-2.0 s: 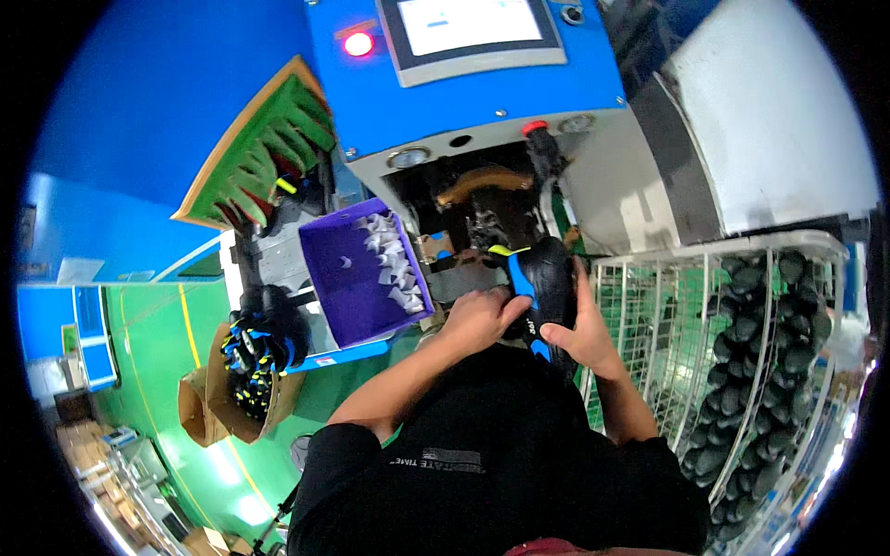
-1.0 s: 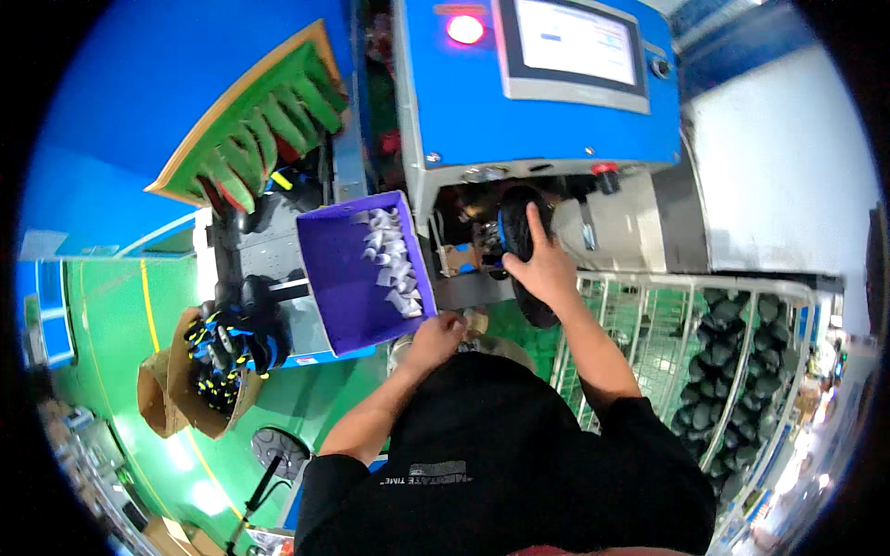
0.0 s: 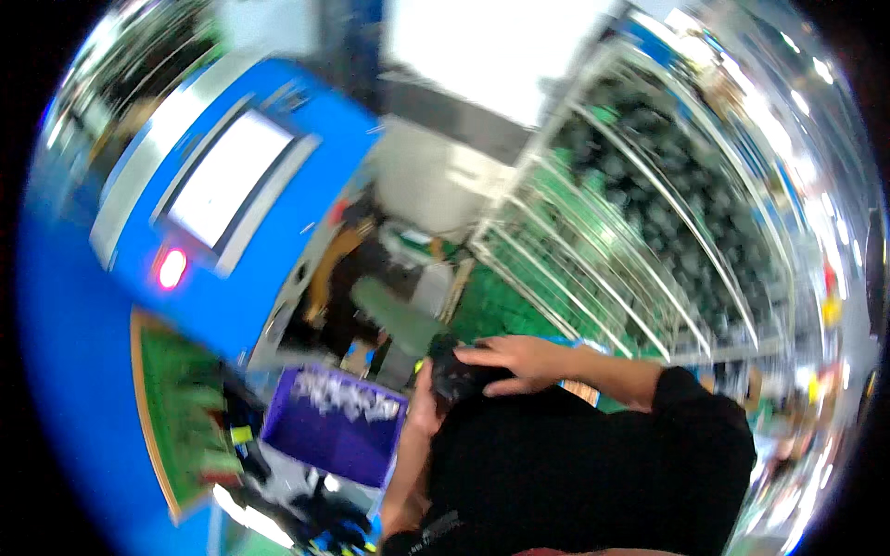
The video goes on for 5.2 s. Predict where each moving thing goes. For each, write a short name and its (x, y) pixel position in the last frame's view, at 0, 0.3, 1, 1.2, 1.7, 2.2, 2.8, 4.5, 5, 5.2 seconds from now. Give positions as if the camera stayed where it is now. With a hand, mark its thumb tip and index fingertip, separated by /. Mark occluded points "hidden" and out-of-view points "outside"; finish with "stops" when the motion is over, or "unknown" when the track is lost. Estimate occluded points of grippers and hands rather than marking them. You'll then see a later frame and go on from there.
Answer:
black and blue shoe: (456, 373) (442, 400) (503, 340) (514, 330) (402, 437) (337, 483) (339, 493) stops
black and blue shoe: hidden hidden hidden hidden hidden (247, 470) (232, 472) (487, 319) (437, 301) (404, 295)
dark green shoe last: (396, 314) (386, 324) (685, 267) (682, 258) hidden hidden hidden hidden hidden hidden
dark green shoe last: hidden hidden hidden hidden hidden hidden hidden (456, 355) (404, 311) (405, 310)
small white plastic heel insert: hidden hidden hidden hidden hidden hidden hidden (437, 352) (411, 364) (411, 389)
left hand: (426, 360)/(453, 359) (429, 381)/(437, 374) (481, 319)/(481, 326) (500, 317)/(494, 327) (339, 471)/(345, 459) (383, 497)/(382, 508) (247, 458)/(233, 467) (439, 362)/(450, 369) (418, 374)/(415, 376) (411, 394)/(415, 399)
right hand: (489, 390)/(460, 344) (408, 346)/(402, 318) (688, 282)/(682, 272) (689, 264)/(681, 256) (655, 252)/(648, 253) (410, 285)/(392, 266) (298, 305)/(283, 259) (491, 317)/(453, 303) (437, 295)/(418, 255) (403, 303)/(374, 256)

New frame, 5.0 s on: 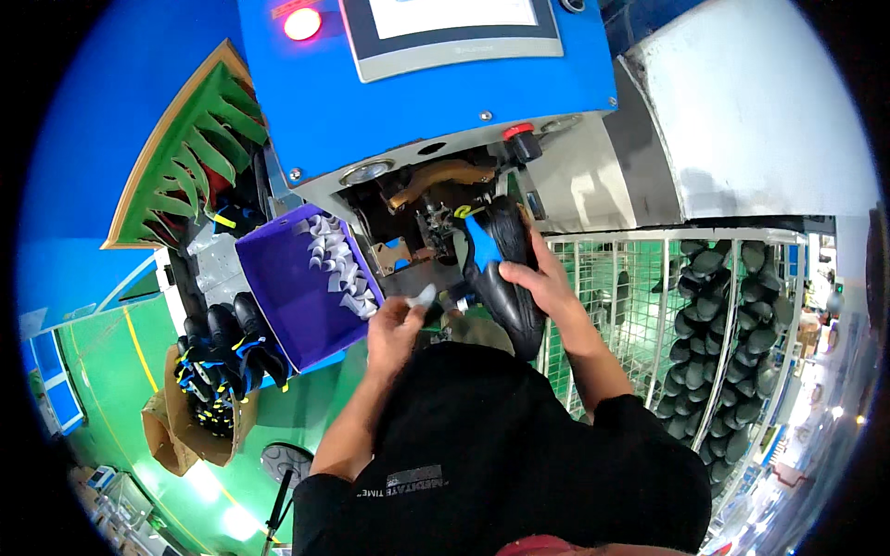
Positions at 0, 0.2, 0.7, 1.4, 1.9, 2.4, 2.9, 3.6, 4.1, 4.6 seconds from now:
black and blue shoe: (503, 275) (480, 242) (456, 238) (474, 361) (458, 357) (537, 350) (539, 343) (540, 351) (556, 369) (543, 352)
dark green shoe last: (462, 250) (463, 250) (465, 250) (469, 249) (544, 302) (617, 380) (661, 416) (682, 407) (684, 394) hidden
small white plastic heel insert: (423, 296) (401, 314) (308, 274) hidden hidden hidden hidden hidden hidden hidden
left hand: (420, 310)/(416, 308) (398, 319)/(396, 324) (333, 307)/(328, 307) (457, 319)/(466, 350) (433, 332)/(428, 332) (516, 353)/(500, 343) (526, 332)/(504, 328) (533, 340)/(513, 334) (548, 357)/(534, 353) (522, 349)/(505, 344)
right hand: (505, 268)/(519, 217) (468, 244)/(483, 183) (453, 227)/(463, 177) (502, 334)/(523, 291) (578, 345)/(550, 332) (604, 409)/(597, 415) (645, 434)/(647, 431) (674, 416)/(681, 405) (677, 405)/(683, 395) (684, 392)/(682, 384)

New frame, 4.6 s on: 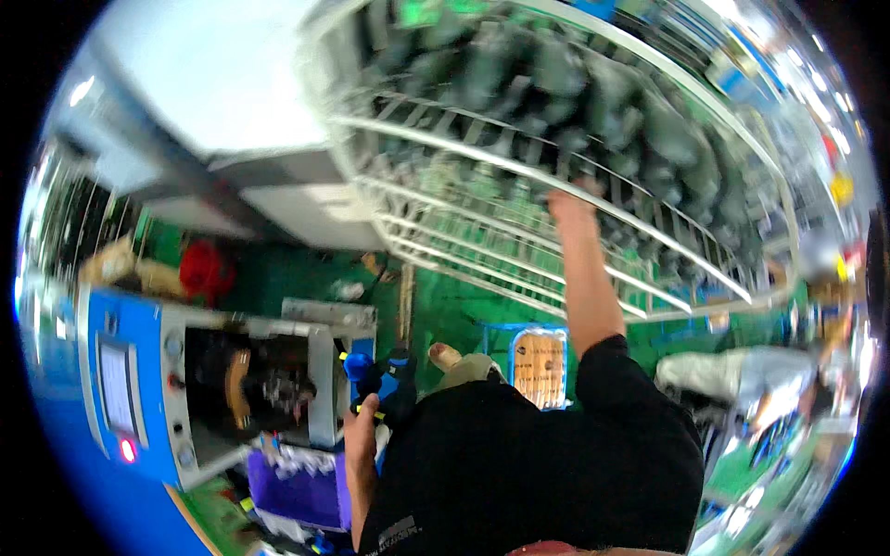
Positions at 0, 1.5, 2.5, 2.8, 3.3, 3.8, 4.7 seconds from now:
black and blue shoe: hidden (339, 516) (670, 515) stops
black and blue shoe: (381, 385) (335, 479) (674, 516) stops
black and blue shoe: (253, 504) (253, 504) (253, 504) (253, 504) (268, 513) (259, 539) (297, 436)
dark green shoe last: hidden hidden hidden hidden (267, 511) (270, 519) (332, 435)
left hand: (369, 402)/(371, 406) (352, 525)/(354, 530) outside (322, 522)/(321, 528) (274, 501)/(277, 507) (292, 522)/(293, 527) (302, 438)/(317, 441)
right hand: (580, 176)/(567, 176) (338, 428)/(326, 413) (291, 463)/(281, 465) (176, 459)/(156, 452) (200, 466)/(174, 454) (268, 516)/(231, 488) (319, 416)/(300, 391)

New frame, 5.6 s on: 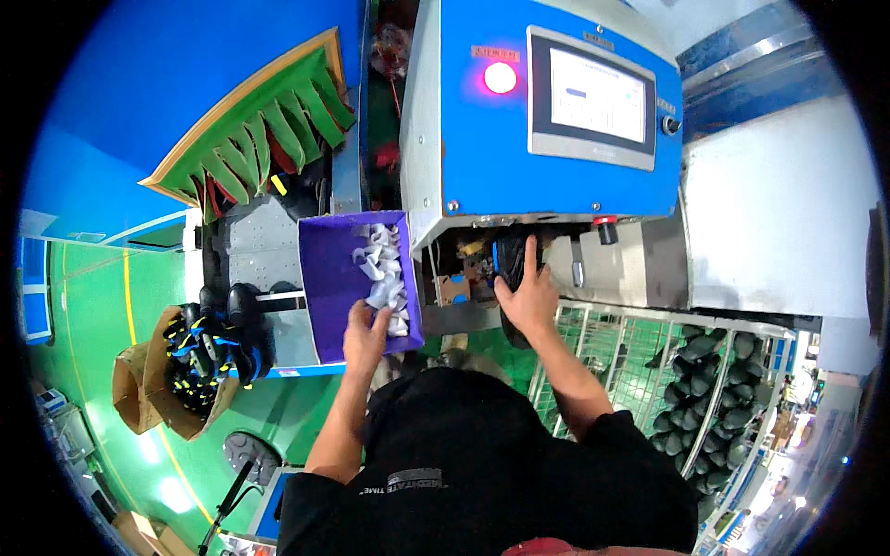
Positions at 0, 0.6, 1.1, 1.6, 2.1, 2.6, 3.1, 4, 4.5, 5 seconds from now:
black and blue shoe: (517, 278) (500, 370) (440, 362) (496, 381) (528, 401) (521, 406) (341, 314) (282, 323) stops
black and blue shoe: (295, 188) (295, 188) (295, 188) (295, 188) (295, 188) (295, 188) (295, 188) (285, 195) (232, 222) (472, 337)
dark green shoe last: (501, 320) (508, 292) (491, 282) (595, 490) (618, 516) (623, 518) hidden hidden hidden hidden
dark green shoe last: hidden hidden hidden hidden hidden hidden hidden hidden (216, 212) (309, 236)
left hand: (389, 311)/(378, 305) (477, 325)/(495, 357) (451, 342)/(450, 347) (532, 365)/(509, 359) (564, 404)/(541, 389) (556, 398)/(538, 400) (296, 372)/(296, 345) (305, 197)/(285, 206) (243, 238)/(232, 229) (447, 348)/(418, 349)
right hand: (503, 278)/(537, 236) (487, 395)/(514, 359) (485, 320)/(506, 291) (579, 511)/(582, 496) (617, 526)/(622, 521) (621, 533)/(621, 525) (579, 431)/(573, 426) (495, 218)/(543, 185) (498, 225)/(526, 182) (468, 361)/(504, 264)

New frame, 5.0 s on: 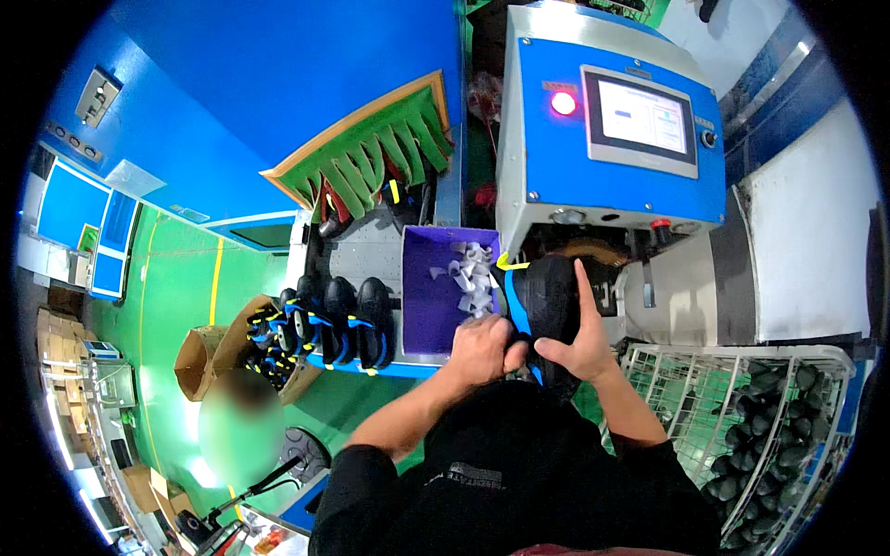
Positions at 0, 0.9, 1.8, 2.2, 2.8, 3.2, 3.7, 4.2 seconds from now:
black and blue shoe: (545, 317) (612, 333) (604, 305) (568, 399) (552, 385) (576, 388) (465, 346) (433, 293)
dark green shoe last: (415, 239) (591, 306) (587, 314) (586, 318) (611, 364) (685, 384) hidden hidden
left hand: (523, 338)/(498, 337) (537, 350)/(524, 345) (516, 325)/(509, 324) (566, 358)/(568, 387) (535, 348)/(541, 357) (548, 371)/(542, 366) (387, 385)/(387, 361) (429, 336)/(421, 333)
right hand: (540, 342)/(578, 262) (615, 321)/(643, 285) (584, 314)/(630, 284) (577, 419)/(601, 376) (615, 398)/(634, 369) (687, 378)/(690, 394) (664, 382)/(658, 381) (608, 244)/(613, 213)

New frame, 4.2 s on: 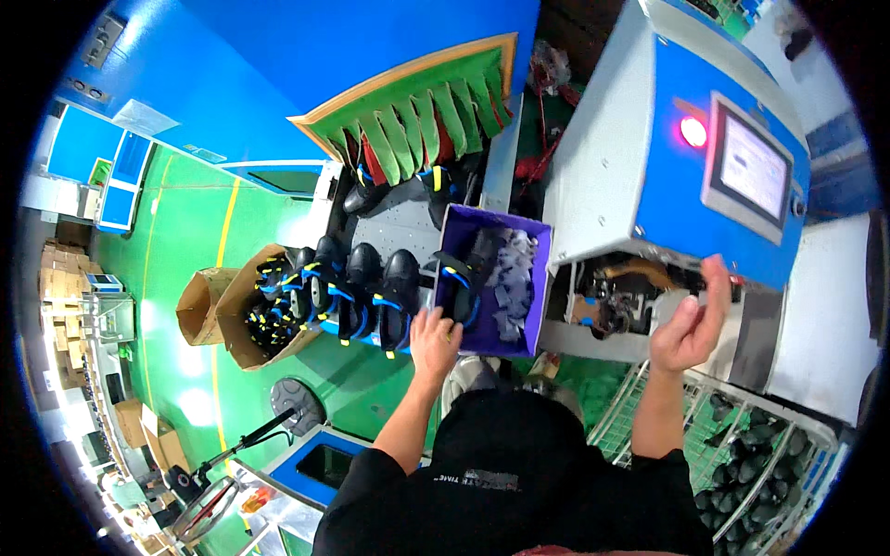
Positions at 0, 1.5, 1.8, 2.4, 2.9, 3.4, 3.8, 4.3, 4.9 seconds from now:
black and blue shoe: (366, 195) (582, 391) (607, 402) (631, 358) (623, 329) (636, 327) (567, 415) (524, 366) (498, 385)
dark green shoe last: hidden (544, 348) (593, 380) (620, 326) (622, 330) (624, 334) (625, 337) (632, 346) (690, 427)
small white plastic heel insert: hidden hidden hidden (571, 347) (541, 346) hidden hidden hidden hidden
left hand: (456, 326)/(448, 322) (560, 405)/(563, 387) (594, 403)/(577, 411) (567, 361)/(556, 351) (548, 349)/(536, 358) (543, 350)/(538, 357) (590, 380)/(584, 401) (561, 362)/(562, 371) (573, 389)/(559, 396)
right hand: (688, 296)/(702, 266) (611, 366)/(576, 378) (634, 408)/(634, 372) (652, 359)/(675, 318) (625, 316)/(662, 283) (630, 327)/(675, 309) (589, 438)/(622, 408) (631, 387)/(651, 355) (681, 423)/(684, 432)

